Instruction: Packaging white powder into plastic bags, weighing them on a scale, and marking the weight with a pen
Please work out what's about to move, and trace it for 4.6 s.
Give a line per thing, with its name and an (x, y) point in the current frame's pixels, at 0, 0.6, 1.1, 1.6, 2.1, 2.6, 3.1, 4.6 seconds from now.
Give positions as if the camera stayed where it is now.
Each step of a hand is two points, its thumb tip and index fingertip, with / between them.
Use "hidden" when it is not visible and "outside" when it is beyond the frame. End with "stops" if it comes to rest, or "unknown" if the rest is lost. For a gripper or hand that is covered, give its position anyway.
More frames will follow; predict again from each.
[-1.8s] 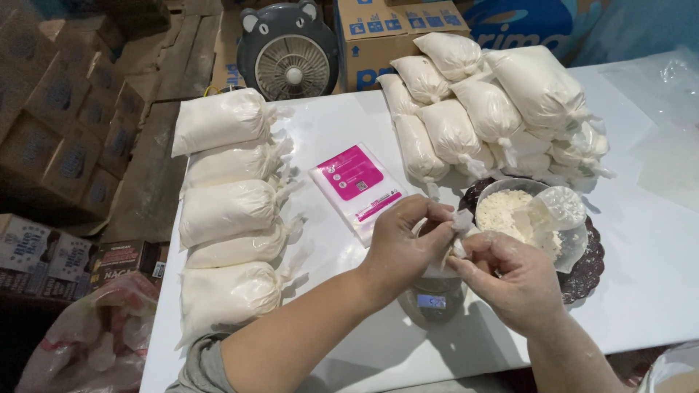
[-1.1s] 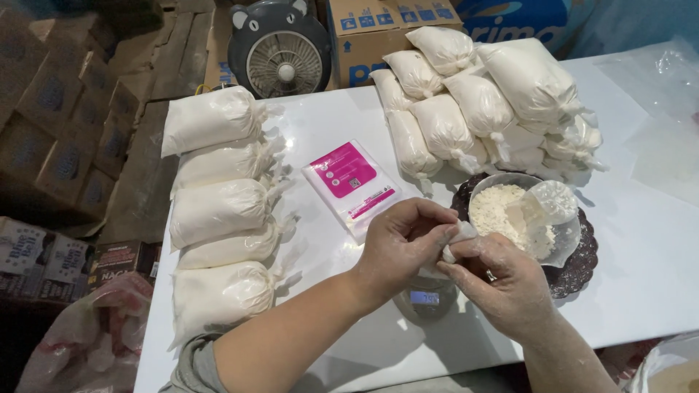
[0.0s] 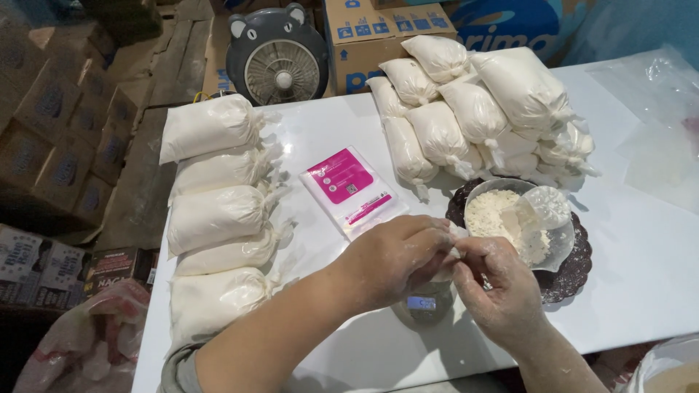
left hand: (456, 261)/(448, 249) (439, 261)/(456, 249) (459, 261)/(468, 216) (445, 264)/(466, 218) (455, 246)/(450, 176) (456, 242)/(421, 160) (450, 245)/(454, 174) (468, 250)/(434, 174)
right hand: (460, 268)/(457, 251) (446, 263)/(453, 250) (466, 263)/(466, 250) (450, 267)/(458, 255) (467, 244)/(476, 231) (461, 241)/(459, 230) (458, 248)/(456, 242) (472, 258)/(474, 257)

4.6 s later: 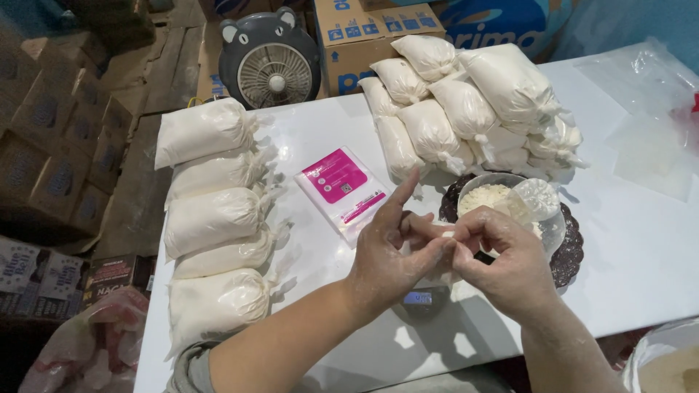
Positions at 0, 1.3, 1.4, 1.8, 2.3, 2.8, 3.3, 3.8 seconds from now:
knotted plastic bag of white powder: (435, 269) (429, 280) (430, 279) (433, 281) (436, 279) (434, 279) (440, 292) (448, 242)
left hand: (450, 241)/(416, 169) (453, 261)/(454, 247) (456, 261)/(450, 246) (450, 260)/(440, 238) (455, 262)/(451, 256) (446, 245)/(448, 233) (458, 255)/(451, 250) (411, 278)/(421, 231)
right hand: (458, 250)/(459, 248) (450, 244)/(456, 242) (449, 244)/(453, 243) (437, 231)/(444, 244) (449, 219)/(459, 247) (435, 233)/(459, 235) (476, 234)/(485, 274) (564, 207)/(527, 178)

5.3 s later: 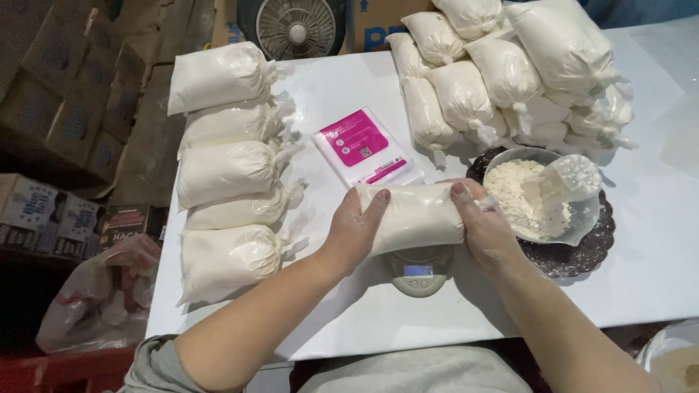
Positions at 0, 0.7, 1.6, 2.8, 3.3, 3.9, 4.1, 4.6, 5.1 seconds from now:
left hand: (389, 181)/(382, 192) (397, 214)/(376, 170) (402, 225)/(389, 175) (412, 237)/(404, 192) (410, 237)/(403, 193) (409, 240)/(406, 197) (408, 240)/(404, 197) (418, 236)/(411, 175) (497, 228)/(505, 159)
right hand: (454, 181)/(440, 186) (455, 191)/(452, 186) (482, 186)/(482, 175) (434, 285)/(435, 268) (429, 289)/(433, 269) (427, 295)/(429, 281) (438, 296)/(421, 279) (408, 216)/(417, 218) (513, 188)/(508, 185)

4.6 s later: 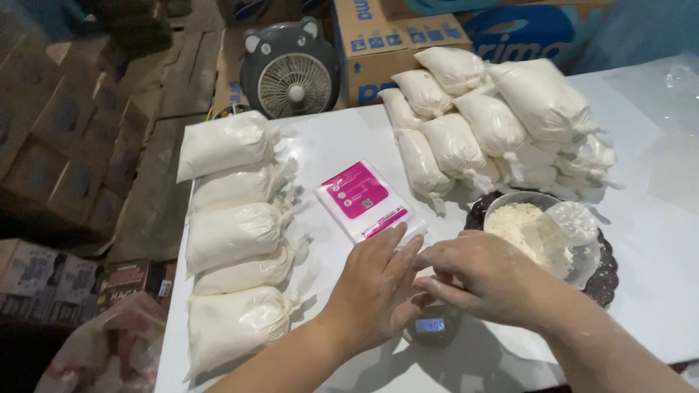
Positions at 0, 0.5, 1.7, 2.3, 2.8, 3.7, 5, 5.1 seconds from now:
white marker pen: hidden hidden hidden outside (554, 297) (469, 243) (488, 244) (487, 246)
black marker cap: hidden hidden hidden (619, 227) (463, 344) (410, 320) stops
left hand: (430, 299)/(419, 242) (508, 294)/(508, 228) (652, 154)/(660, 105) (660, 259)/(625, 231) (464, 343)/(440, 371) (418, 326)/(398, 314) stops
right hand: (419, 282)/(428, 282) (519, 253)/(513, 249) (606, 140)/(611, 145) (622, 228)/(615, 216) (515, 292)/(489, 317) (429, 250)/(431, 252) (445, 247)/(444, 252) (441, 250)/(443, 255)

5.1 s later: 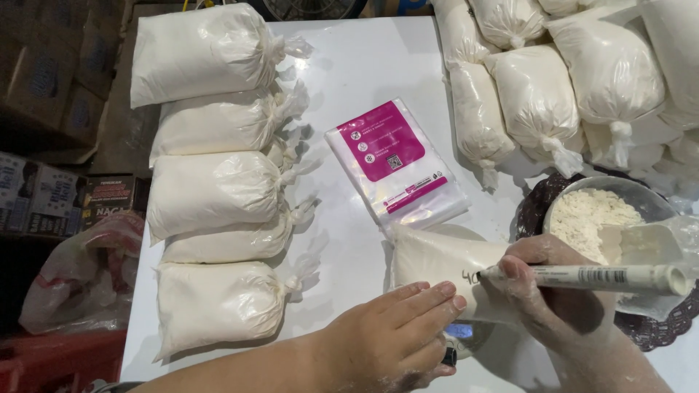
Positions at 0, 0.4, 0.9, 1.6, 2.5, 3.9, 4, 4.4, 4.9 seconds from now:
knotted plastic bag of white powder: (453, 273) (453, 273) (453, 273) (453, 273) (459, 264) (251, 244) (290, 240) (411, 207) (373, 189)
white marker pen: (585, 277) (590, 274) (614, 291) outside (573, 306) (315, 281) (358, 274) (509, 240) (438, 194)
black marker cap: (449, 356) (448, 355) (457, 351) outside hidden hidden hidden hidden hidden
left hand: (459, 370)/(431, 344) (457, 369)/(429, 343) (459, 363)/(448, 337) outside (433, 305)/(397, 225) (111, 327)/(118, 291) (163, 323)/(165, 276) (344, 276)/(334, 207) (339, 277)/(310, 204)
right hand: (509, 267)/(506, 270) (516, 262)/(509, 267) (585, 290)/(563, 295) outside (522, 342)/(534, 251) (282, 355)/(276, 234) (334, 343)/(314, 230) (468, 307)/(463, 194) (436, 225)/(439, 160)

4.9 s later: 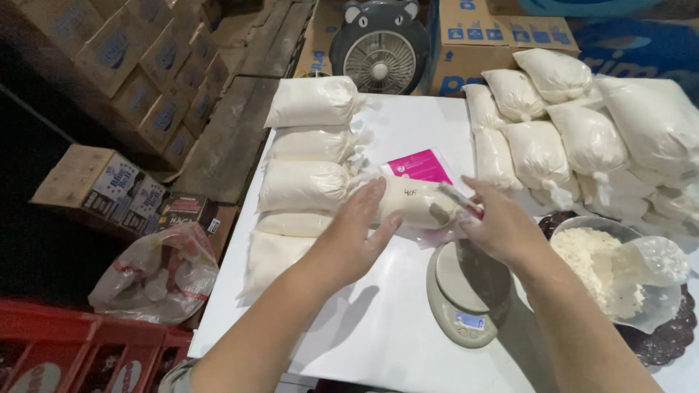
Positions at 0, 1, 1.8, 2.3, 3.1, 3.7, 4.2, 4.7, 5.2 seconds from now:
knotted plastic bag of white powder: (280, 262) (301, 270) (471, 265) (492, 254) (471, 227) stops
white marker pen: (461, 201) (350, 259) (538, 261) (624, 262) (575, 251) (561, 239) (557, 250) stops
black marker cap: hidden hidden hidden (528, 269) (494, 265) (471, 215) (474, 225) stops
left hand: (397, 218)/(380, 184) (266, 269)/(256, 252) (439, 252)/(428, 237) (492, 268)/(485, 241) (497, 267)/(479, 285) (469, 218)/(463, 236) (473, 227)/(468, 244) stops
right hand: (458, 220)/(463, 180) (341, 281)/(338, 255) (528, 278)/(519, 252) (600, 239)/(543, 243) (532, 246)/(511, 261) (509, 238)/(509, 252) (507, 246)/(506, 248) (503, 247)/(502, 257) (505, 245)/(502, 256)

